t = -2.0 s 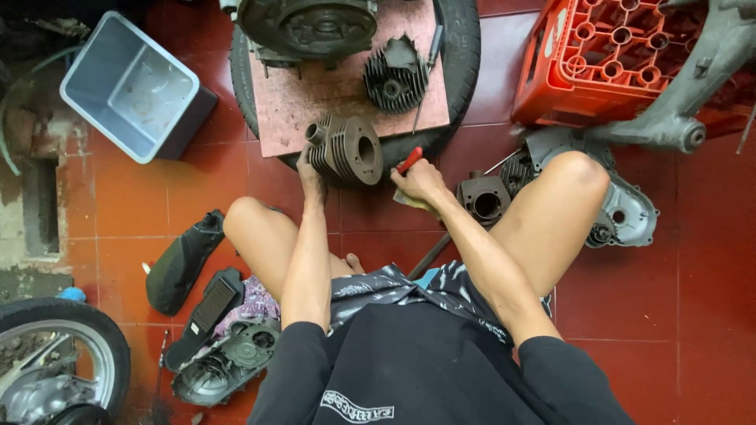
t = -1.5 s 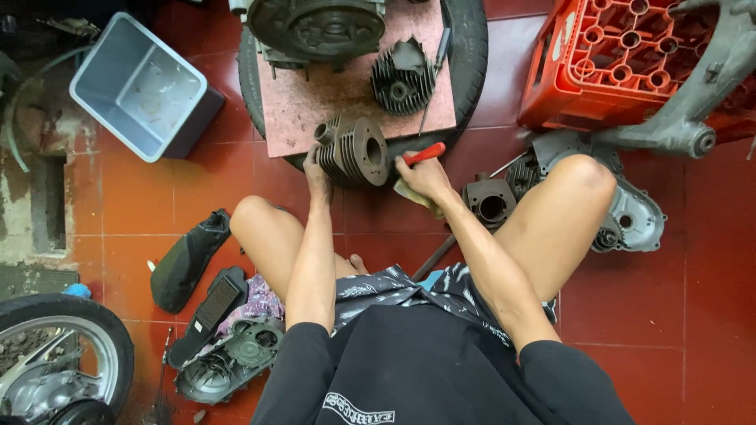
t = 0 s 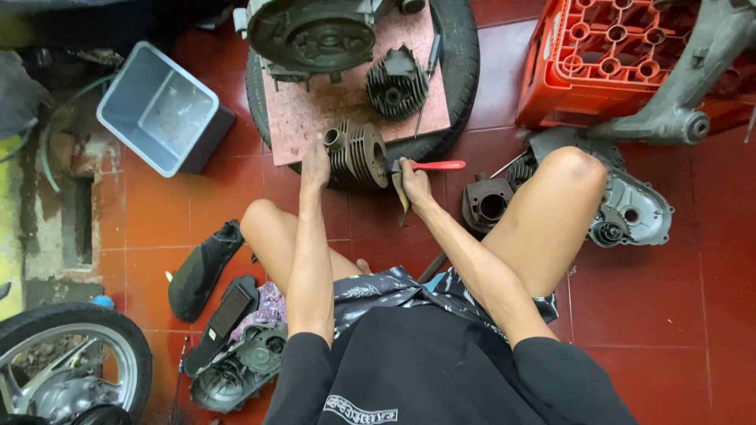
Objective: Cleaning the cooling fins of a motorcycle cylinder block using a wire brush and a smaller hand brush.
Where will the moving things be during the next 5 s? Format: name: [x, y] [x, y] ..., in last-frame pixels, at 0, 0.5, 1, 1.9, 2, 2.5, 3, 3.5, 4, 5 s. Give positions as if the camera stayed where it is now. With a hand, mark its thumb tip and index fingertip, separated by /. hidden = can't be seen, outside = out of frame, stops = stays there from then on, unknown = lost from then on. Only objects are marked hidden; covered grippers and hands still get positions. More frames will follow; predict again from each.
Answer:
finned cylinder block: [358, 156] [361, 158] [365, 166] [371, 146] [372, 143] [373, 158] [381, 163] [378, 152] [373, 147] [370, 143]
red-handled brush: [430, 165] [430, 166] [437, 159] [416, 170] [418, 169] [438, 155] [434, 160] [440, 148] [440, 142] [442, 142]
piece of sandpaper: [402, 197] [398, 198] [413, 197] [413, 199] [415, 198] [431, 192] [426, 195] [423, 184] [418, 181] [425, 182]
left hand: [322, 133]/[327, 140] [349, 136]/[338, 145] [326, 157]/[335, 155] [357, 137]/[340, 145] [351, 136]/[342, 144] [350, 153]/[336, 155] [344, 149]/[347, 158] [344, 139]/[335, 147] [340, 126]/[333, 136] [350, 112]/[329, 112]
right hand: [393, 157]/[402, 177] [395, 155]/[402, 162] [402, 148]/[408, 164] [400, 157]/[404, 159] [405, 156]/[409, 165] [422, 145]/[421, 153] [423, 149]/[420, 169] [427, 131]/[423, 142] [411, 128]/[417, 127] [417, 143]/[429, 147]

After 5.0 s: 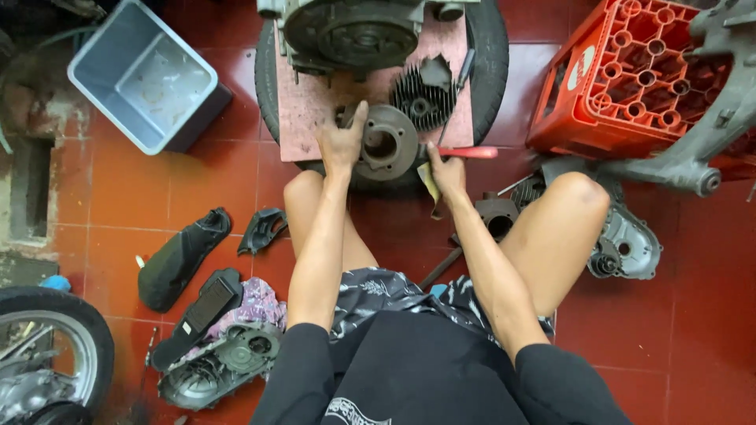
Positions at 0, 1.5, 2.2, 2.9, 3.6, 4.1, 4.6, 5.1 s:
finned cylinder block: [383, 142] [383, 143] [391, 130] [392, 125] [395, 132] [394, 130] stops
red-handled brush: [458, 151] [456, 127] stops
piece of sandpaper: [429, 188] [428, 197] [435, 162] [382, 165] [431, 152] [438, 161] [388, 160] [397, 149]
left hand: [368, 107]/[342, 103] [388, 138]/[359, 115] [402, 112]/[366, 96] [404, 108]/[368, 96] [402, 108]/[367, 98] [400, 101]/[362, 90] [401, 106]/[366, 97] [404, 104]/[368, 94]
right hand: [426, 147]/[436, 152] [429, 151]/[421, 174] [473, 117]/[465, 114] [389, 147]/[395, 143] [431, 172]/[433, 152] [445, 173]/[444, 150] [388, 175]/[391, 145] [395, 163]/[393, 156]

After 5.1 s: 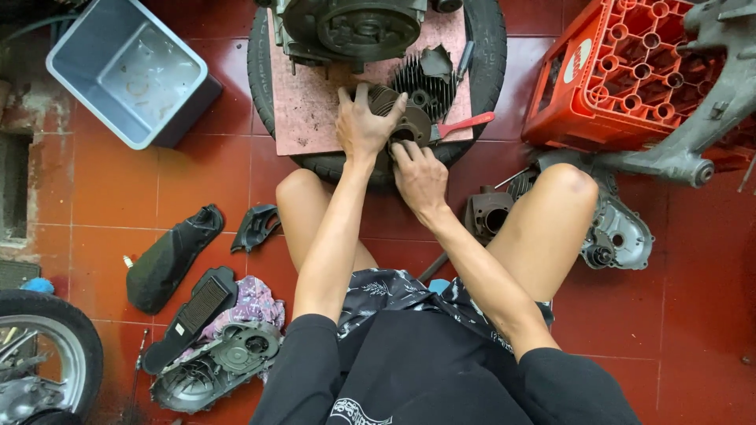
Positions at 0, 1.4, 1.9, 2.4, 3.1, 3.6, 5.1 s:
piece of sandpaper: [399, 144] [412, 143] [410, 146] [401, 148] [418, 145] [411, 140] [450, 136]
left hand: [408, 97]/[370, 86] [400, 103]/[367, 92] [397, 104]/[363, 94] [393, 106]/[361, 93] [410, 108]/[378, 94] [407, 98]/[374, 91] [422, 103]/[391, 83]
right hand: [398, 158]/[396, 151] [406, 161]/[404, 148] [401, 161]/[400, 154] [394, 172]/[394, 153] [416, 162]/[410, 141] [404, 150]/[413, 149] [423, 141]/[433, 136]

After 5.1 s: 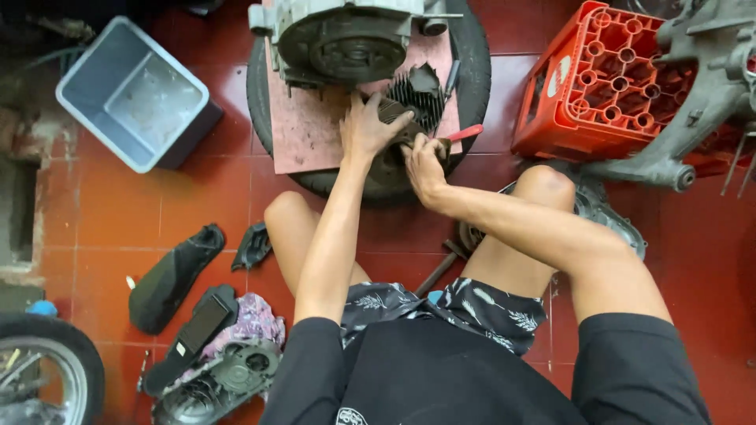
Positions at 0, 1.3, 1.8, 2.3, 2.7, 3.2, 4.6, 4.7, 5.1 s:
piece of sandpaper: [439, 148] [403, 150] [437, 133] [403, 180] [406, 157] [406, 181] [404, 185] [406, 155] [400, 173]
left hand: [410, 117]/[381, 99] [401, 103]/[376, 100] [413, 110]/[381, 94] [411, 109]/[378, 88] [410, 105]/[380, 95] [417, 103]/[387, 97] [414, 107]/[385, 100] stops
right hand: [414, 153]/[423, 148] [408, 130]/[416, 147] [415, 148]/[419, 139] [402, 149]/[394, 147] [408, 177]/[397, 150] [397, 166]/[394, 150] [396, 171]/[388, 154] [414, 168]/[401, 156] [397, 168]/[393, 153]

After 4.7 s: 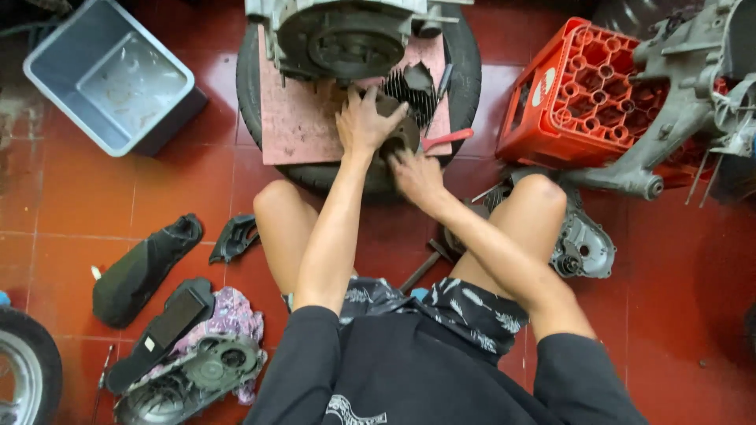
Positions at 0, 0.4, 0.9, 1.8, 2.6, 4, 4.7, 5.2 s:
piece of sandpaper: [396, 156] [388, 173] [393, 157] [407, 144] [389, 165] [390, 164] [406, 144] [411, 151]
left hand: [408, 106]/[378, 101] [405, 107]/[375, 100] [402, 106]/[373, 97] [402, 105]/[376, 99] [404, 104]/[373, 88] stops
right hand: [403, 169]/[390, 157] [386, 169]/[382, 154] [399, 133]/[402, 143] [404, 158]/[395, 151] [399, 139]/[388, 148] [401, 146]/[399, 146] [408, 159]/[402, 141] [407, 166]/[402, 145]

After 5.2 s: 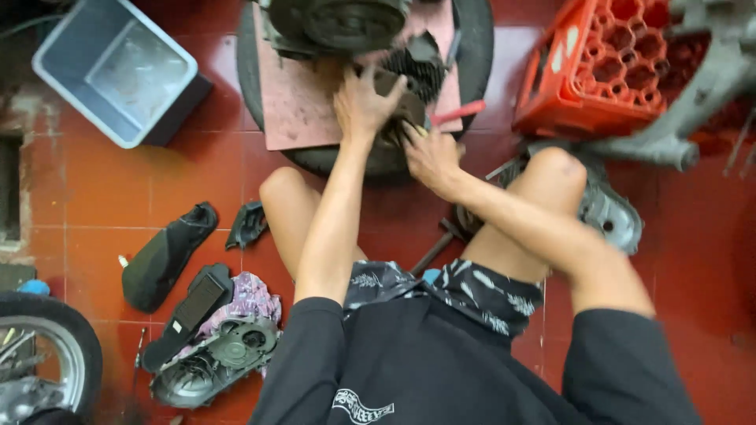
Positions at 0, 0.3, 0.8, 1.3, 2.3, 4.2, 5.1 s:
piece of sandpaper: [419, 132] [404, 135] [410, 128] [402, 131] [417, 133] [402, 143] [435, 107]
right hand: [416, 149]/[410, 127] [402, 157]/[395, 130] [401, 148]/[403, 131] [399, 159]/[394, 134] [410, 149]/[400, 124] [410, 110]/[407, 123] [410, 131]/[405, 122]

